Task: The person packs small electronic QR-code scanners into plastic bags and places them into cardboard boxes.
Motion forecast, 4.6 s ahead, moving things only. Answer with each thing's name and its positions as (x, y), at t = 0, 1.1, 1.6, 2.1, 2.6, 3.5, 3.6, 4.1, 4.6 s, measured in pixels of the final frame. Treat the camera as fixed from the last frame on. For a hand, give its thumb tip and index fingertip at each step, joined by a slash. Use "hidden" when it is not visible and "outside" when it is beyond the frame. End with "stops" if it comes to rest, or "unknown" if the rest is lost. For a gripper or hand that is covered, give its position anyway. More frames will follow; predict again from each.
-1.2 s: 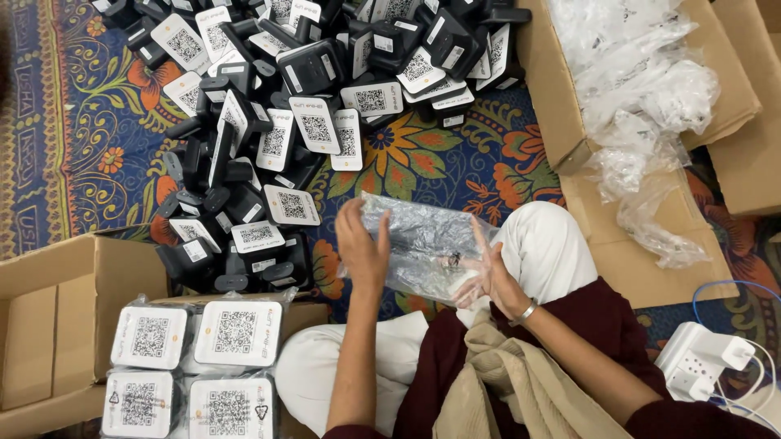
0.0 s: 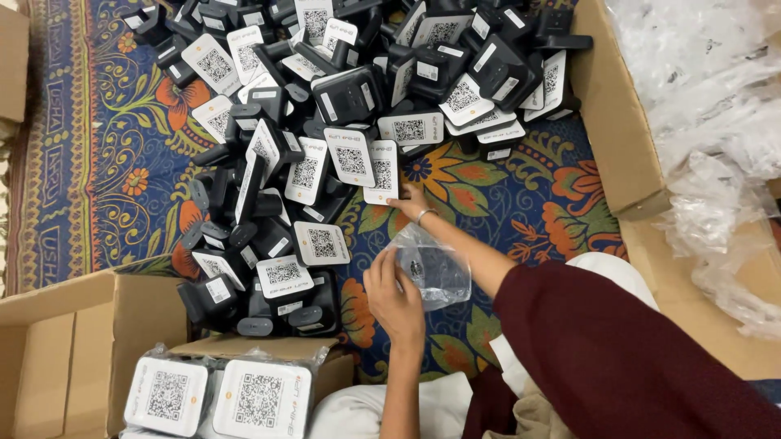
clear plastic bag: (430, 268) (471, 277) (516, 325) (500, 322) (504, 319) (488, 324) (486, 325) (480, 307) (481, 326)
black QR-code device with white face: (382, 171) (542, 270) (592, 341) (524, 335) (496, 330) (485, 357) (487, 357) (477, 342) (478, 346)
left hand: (395, 266)/(392, 249) (441, 280)/(441, 257) (482, 331)/(488, 303) (499, 352)/(509, 305) (556, 374)/(561, 318) (431, 295)/(434, 286) (411, 284)/(415, 273) (450, 308)/(431, 273) (467, 295)/(458, 281)
right hand: (388, 200)/(400, 189) (565, 268)/(563, 268) (617, 278)/(583, 288) (539, 315)/(530, 305) (493, 317)/(502, 309) (538, 313)/(535, 305) (552, 292)/(553, 285) (501, 329)/(499, 292) (482, 301)/(480, 291)

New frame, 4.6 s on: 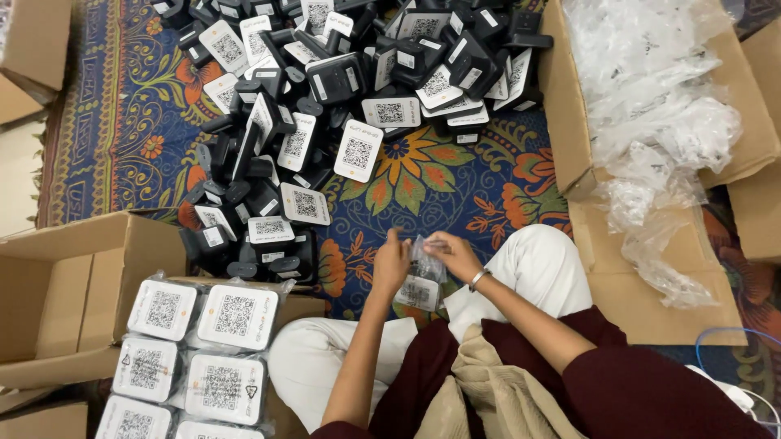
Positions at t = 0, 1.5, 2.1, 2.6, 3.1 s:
clear plastic bag: (421, 274) outside outside outside outside
black QR-code device with white face: (417, 291) outside outside outside outside
left hand: (413, 249)/(408, 237) outside outside outside outside
right hand: (425, 253)/(425, 246) (216, 430)/(214, 409) outside outside outside

